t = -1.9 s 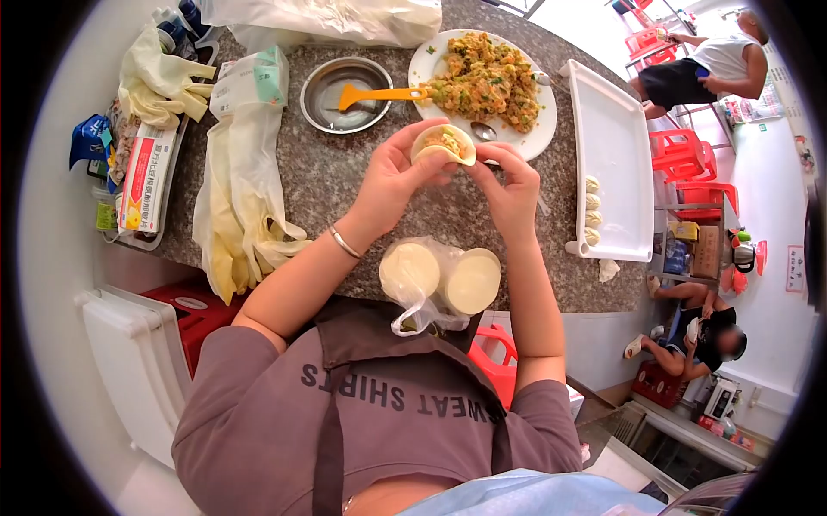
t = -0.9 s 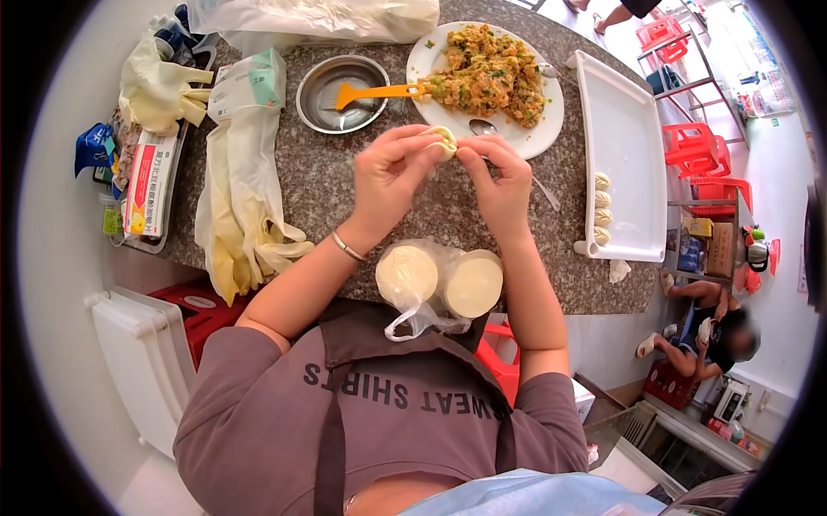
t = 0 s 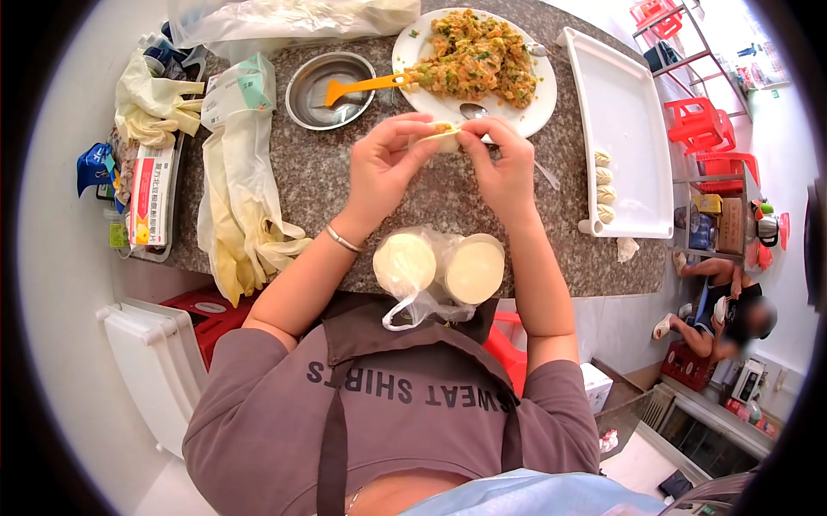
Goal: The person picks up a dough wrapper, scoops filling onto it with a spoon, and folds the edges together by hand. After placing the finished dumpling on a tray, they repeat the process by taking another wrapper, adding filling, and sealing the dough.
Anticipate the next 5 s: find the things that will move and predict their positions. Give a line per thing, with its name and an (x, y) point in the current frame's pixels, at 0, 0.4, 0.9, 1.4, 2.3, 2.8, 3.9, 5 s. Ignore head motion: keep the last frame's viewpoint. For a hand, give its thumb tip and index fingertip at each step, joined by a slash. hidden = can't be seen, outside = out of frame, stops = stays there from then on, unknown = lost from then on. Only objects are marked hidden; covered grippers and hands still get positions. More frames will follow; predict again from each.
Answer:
filled dough dumpling: (443, 137) (447, 147) (447, 149) (444, 155) (443, 145) (451, 150) (456, 158) (447, 158)

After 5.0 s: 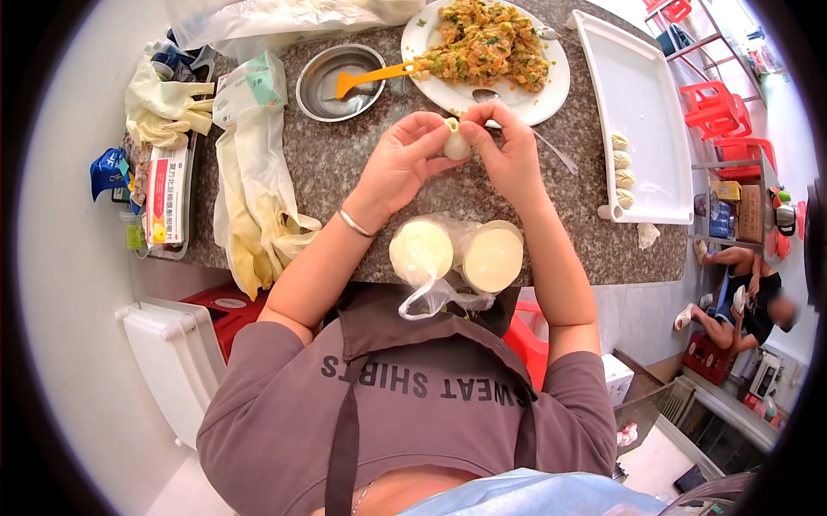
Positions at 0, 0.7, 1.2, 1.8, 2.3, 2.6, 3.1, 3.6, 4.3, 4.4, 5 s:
filled dough dumpling: (456, 141) (454, 143) (459, 139) (485, 137) (619, 123) stops
left hand: (437, 129)/(442, 124) (446, 134)/(452, 124) (434, 124)/(462, 123) (443, 129)/(468, 121) (447, 135)/(471, 127) (455, 148)/(477, 140) (477, 208)/(503, 210) (471, 236)/(498, 231) (470, 248)/(501, 226) (470, 249)/(502, 227) (469, 258)/(505, 226)
right hand: (462, 129)/(464, 124) (461, 128)/(468, 127) (479, 125)/(471, 115) (485, 162)/(484, 128) (614, 122)/(612, 112) (624, 120)/(621, 100) (515, 254)/(520, 245) (508, 252)/(515, 240) (506, 247)/(511, 243) stops

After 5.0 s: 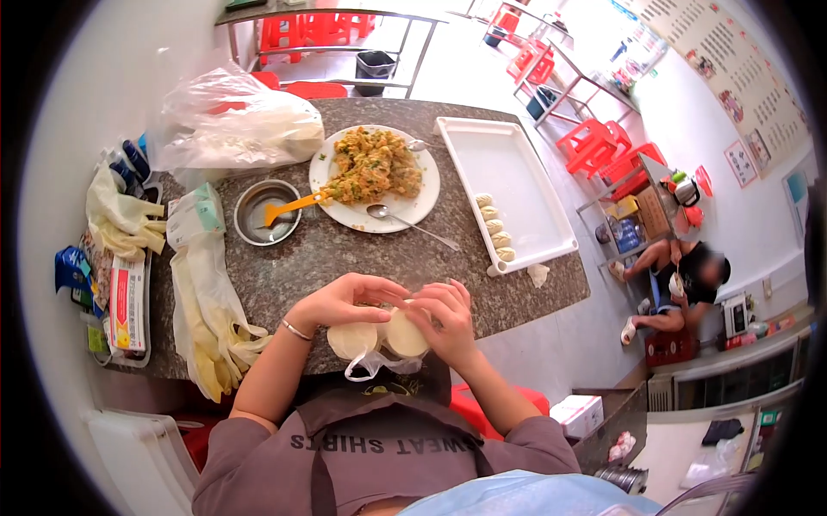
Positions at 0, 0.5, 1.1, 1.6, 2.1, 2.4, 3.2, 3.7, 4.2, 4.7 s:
round dough dumpling wrapper: hidden (412, 328) (409, 307) (371, 248) (376, 258) (376, 258) (356, 252) (359, 252) (352, 248) (351, 238)
round dough dumpling wrapper: hidden hidden hidden hidden hidden (382, 251) (412, 319) stops
metal spoon: (411, 226) (411, 226) (411, 226) (411, 226) (411, 226) (411, 226) (411, 226) (388, 204) (388, 206) (379, 222)
left hand: (388, 322)/(407, 295) (392, 324)/(407, 296) (393, 314)/(406, 293) (364, 254)/(372, 243) (370, 261)/(371, 256) (369, 261)/(369, 257) (342, 243)/(351, 237) (350, 245)/(358, 239) (341, 246)/(351, 236) (329, 233)/(348, 224)
right hand: (410, 314)/(416, 307) (413, 313)/(422, 310) (418, 294)/(425, 288) (397, 254)/(390, 248) (385, 260)/(379, 257) (382, 259)/(378, 257) (413, 292)/(416, 290) (409, 227)/(400, 214) (407, 226)/(400, 215) (401, 241)/(393, 230)

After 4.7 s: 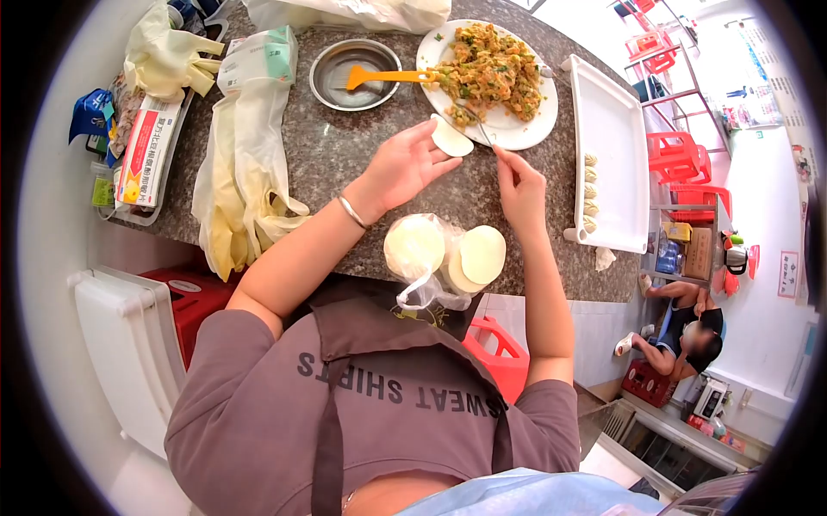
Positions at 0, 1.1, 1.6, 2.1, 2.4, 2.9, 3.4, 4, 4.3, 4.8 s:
round dough dumpling wrapper: (451, 137) (447, 134) (454, 127) (456, 126) (462, 129) (465, 141) (468, 144) (469, 144) (469, 150) (461, 147)
metal spoon: (485, 132) (500, 138) (524, 144) stops
left hand: (429, 121)/(453, 119) (431, 119)/(450, 115) (456, 139)/(456, 113) (456, 138)/(451, 116) (455, 140)/(458, 127) (460, 146)/(465, 136) (460, 149)/(464, 140) (458, 149)/(459, 138) (458, 155)/(462, 147) (460, 154)/(453, 132)
right hand: (503, 163)/(497, 147) (514, 181)/(506, 162) (476, 146)/(476, 132) (475, 131)/(470, 125) (475, 136)/(476, 130) (475, 143)/(474, 139) (480, 146)/(479, 142) (487, 141)/(487, 136) (477, 148)/(479, 144) (477, 149)/(478, 145)

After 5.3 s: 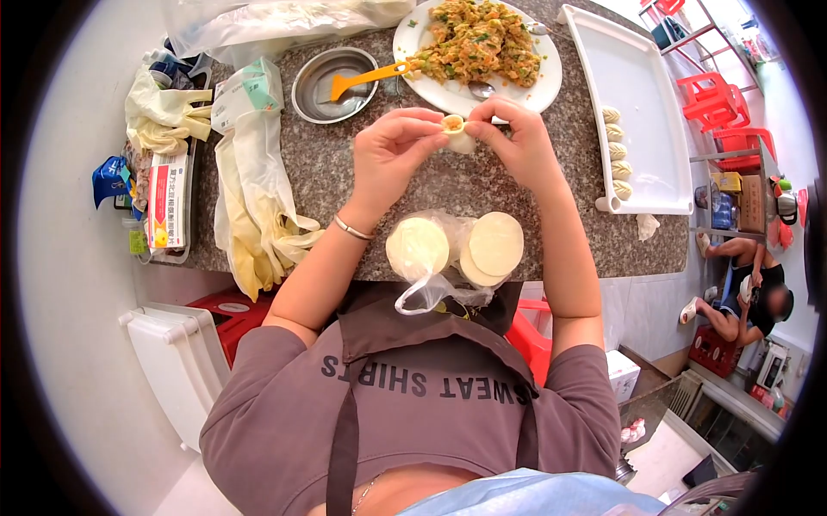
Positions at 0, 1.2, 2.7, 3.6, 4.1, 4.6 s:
round dough dumpling wrapper: (457, 133) (459, 132) (452, 139) (447, 135) (442, 139) (450, 137)
right hand: (470, 127)/(470, 121) (468, 119)/(471, 118) (455, 130)/(458, 124) (455, 123)/(457, 120) (451, 126)/(455, 120) (460, 120)/(463, 118)

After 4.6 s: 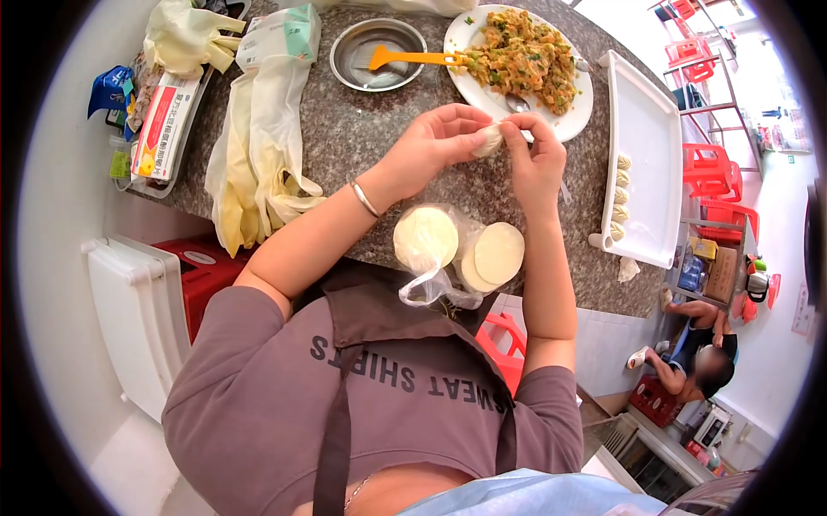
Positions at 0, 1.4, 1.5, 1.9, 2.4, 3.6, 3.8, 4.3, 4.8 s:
round dough dumpling wrapper: (488, 141) (626, 145) stops
round dough dumpling wrapper: (499, 253) (499, 253) (499, 253) (498, 256) (498, 262) (500, 208) (478, 150) (462, 135) (473, 126)
metal spoon: (538, 143) (538, 143) (538, 143) (538, 143) (538, 143) (538, 143) (537, 136) (509, 106) (520, 127)
left hand: (480, 133)/(489, 125) (487, 143)/(502, 141) (491, 150)/(505, 148) (497, 219)/(507, 231) (489, 237)/(505, 231) (486, 224)/(508, 211) (471, 128)/(479, 131) (457, 121)/(471, 119) (448, 95)/(482, 104)
right hand: (500, 127)/(502, 126) (625, 146)/(622, 135) (636, 148)/(632, 138) (516, 252)/(517, 238) (515, 246)/(524, 239) (529, 214)/(539, 209) (547, 170)/(553, 154) (527, 136)/(521, 117) (532, 161)/(529, 142)

